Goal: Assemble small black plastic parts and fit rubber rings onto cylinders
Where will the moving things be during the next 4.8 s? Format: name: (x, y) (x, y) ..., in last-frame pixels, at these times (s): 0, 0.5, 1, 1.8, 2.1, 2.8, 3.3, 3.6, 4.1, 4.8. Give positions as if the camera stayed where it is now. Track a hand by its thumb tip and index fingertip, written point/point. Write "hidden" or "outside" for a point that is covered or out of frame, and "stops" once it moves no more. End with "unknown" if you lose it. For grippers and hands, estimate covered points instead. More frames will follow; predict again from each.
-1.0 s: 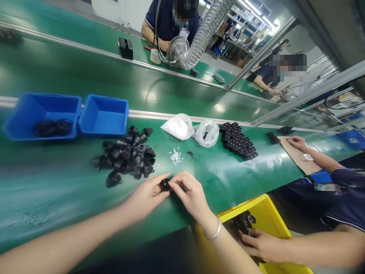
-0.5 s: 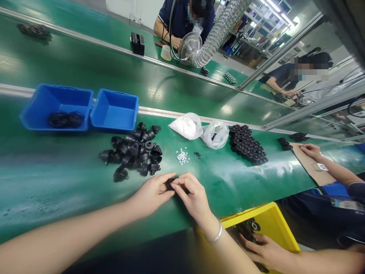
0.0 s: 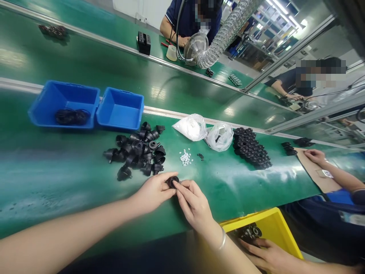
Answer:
black plastic cylindrical part: (173, 182) (173, 182) (173, 181) (227, 180) (244, 179) (295, 169) stops
black plastic cylindrical part: hidden hidden hidden hidden hidden hidden (180, 185) (177, 190) (170, 190) (172, 191)
left hand: (177, 190)/(179, 174) (175, 191)/(179, 174) (178, 191)/(179, 174) (185, 198)/(185, 180) (180, 202)/(188, 187) (168, 175)/(170, 168) (186, 187)/(185, 178) (180, 179)/(184, 185) (187, 192)/(186, 193) (184, 201)/(182, 189)
right hand: (181, 195)/(174, 182) (179, 196)/(173, 181) (181, 197)/(172, 182) (180, 207)/(181, 190) (257, 181)/(259, 181) (204, 168)/(202, 168) (196, 165)/(194, 167) (198, 167)/(197, 169) (198, 169)/(198, 172) (190, 188)/(187, 190)

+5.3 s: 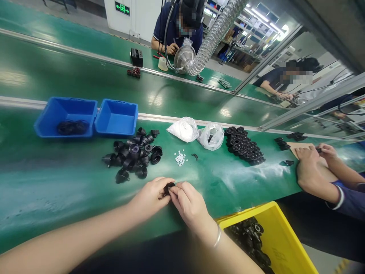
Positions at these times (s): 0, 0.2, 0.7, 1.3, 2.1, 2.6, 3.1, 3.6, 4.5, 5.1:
black plastic cylindrical part: (168, 189) (169, 189) (174, 188) (174, 188) (167, 186) (167, 181) (166, 183) (172, 188) (297, 167) (297, 167)
black plastic cylindrical part: (156, 155) (156, 155) (156, 155) (156, 155) (156, 155) (156, 155) (156, 155) (156, 155) (162, 169) (166, 180)
left hand: (169, 197)/(178, 184) (168, 197)/(178, 183) (179, 196)/(180, 184) (178, 196)/(179, 183) (170, 194)/(176, 181) (169, 191)/(174, 180) (170, 190)/(175, 178) (173, 189)/(180, 182) unknown
right hand: (174, 194)/(168, 191) (173, 195)/(166, 192) (203, 160)/(200, 160) (202, 160)/(201, 163) (174, 190)/(168, 187) (174, 198)/(167, 181) (175, 197)/(169, 182) (176, 198)/(175, 179) (260, 183)/(270, 178) (193, 163)/(192, 164)

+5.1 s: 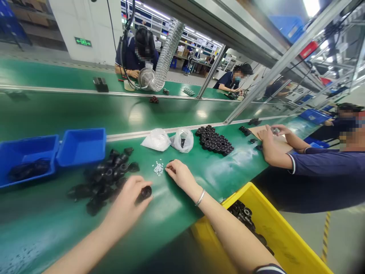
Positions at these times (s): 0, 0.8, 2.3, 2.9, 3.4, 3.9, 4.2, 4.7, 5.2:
left hand: (148, 194)/(151, 184) (138, 178)/(148, 192) (151, 203)/(156, 190) (151, 203)/(155, 189) (155, 200)/(156, 188) (153, 199)/(156, 188) (153, 199)/(156, 188) (151, 201)/(155, 190) (148, 203)/(154, 189)
right hand: (168, 169)/(168, 170) (167, 169)/(166, 171) (152, 196)/(150, 200) (152, 198)/(149, 201) (176, 165)/(175, 166) (177, 164)/(177, 165) (176, 165)/(177, 168) (150, 195)/(148, 197) (154, 207)/(145, 195)

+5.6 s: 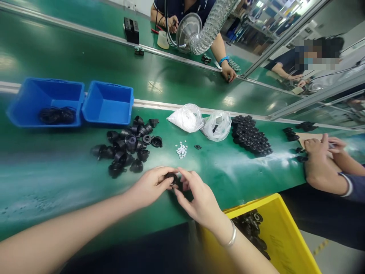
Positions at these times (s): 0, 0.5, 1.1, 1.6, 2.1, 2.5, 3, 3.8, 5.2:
black plastic cylindrical part: (173, 180) (195, 177) (285, 152) stops
black plastic cylindrical part: (156, 142) (156, 142) (164, 159) (173, 181) (170, 183) (170, 185) (167, 179) (177, 185) (169, 176)
left hand: (174, 182)/(181, 175) (182, 181)/(185, 163) (172, 149)/(173, 141) (178, 173)/(184, 176) (176, 174)/(180, 176) (175, 174)/(181, 182) (167, 165)/(179, 173) (176, 172)/(179, 182) (178, 184)/(181, 175)
right hand: (179, 190)/(177, 170) (206, 185)/(208, 174) (258, 166)/(261, 162) (189, 141)/(190, 146) (186, 139)/(186, 142) (186, 138)/(185, 142) (172, 180)/(169, 182) (183, 182)/(177, 180) (172, 178)/(170, 178)

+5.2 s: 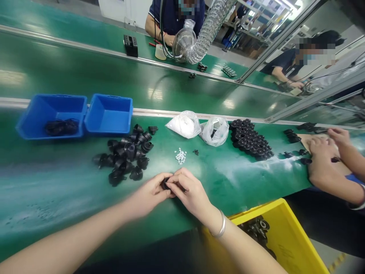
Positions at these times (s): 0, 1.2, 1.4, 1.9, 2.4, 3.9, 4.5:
black plastic cylindrical part: (166, 183) (171, 185) (172, 185) (171, 186) (170, 189) (292, 155) (292, 155)
left hand: (176, 191)/(179, 181) (170, 191)/(176, 179) (170, 190)/(175, 179) (170, 192)/(176, 179) (171, 188)/(180, 184) (150, 167)/(153, 167) (168, 173)/(174, 185)
right hand: (170, 184)/(168, 184) (174, 196)/(165, 182) (174, 197)/(165, 183) (177, 197)/(168, 182) (175, 200)/(171, 181) (233, 172)/(228, 169) (189, 153)/(188, 155)

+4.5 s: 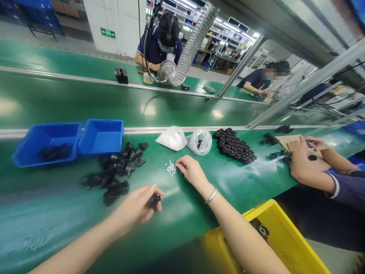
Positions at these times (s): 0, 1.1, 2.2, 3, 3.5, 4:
left hand: (157, 184)/(164, 196) (162, 199)/(162, 188) (154, 205)/(164, 190) (161, 200)/(163, 189) stops
right hand: (178, 164)/(177, 166) (173, 178)/(172, 182) (161, 204)/(156, 200) (188, 166)/(187, 167) (187, 168)/(186, 169) (167, 188)/(167, 191)

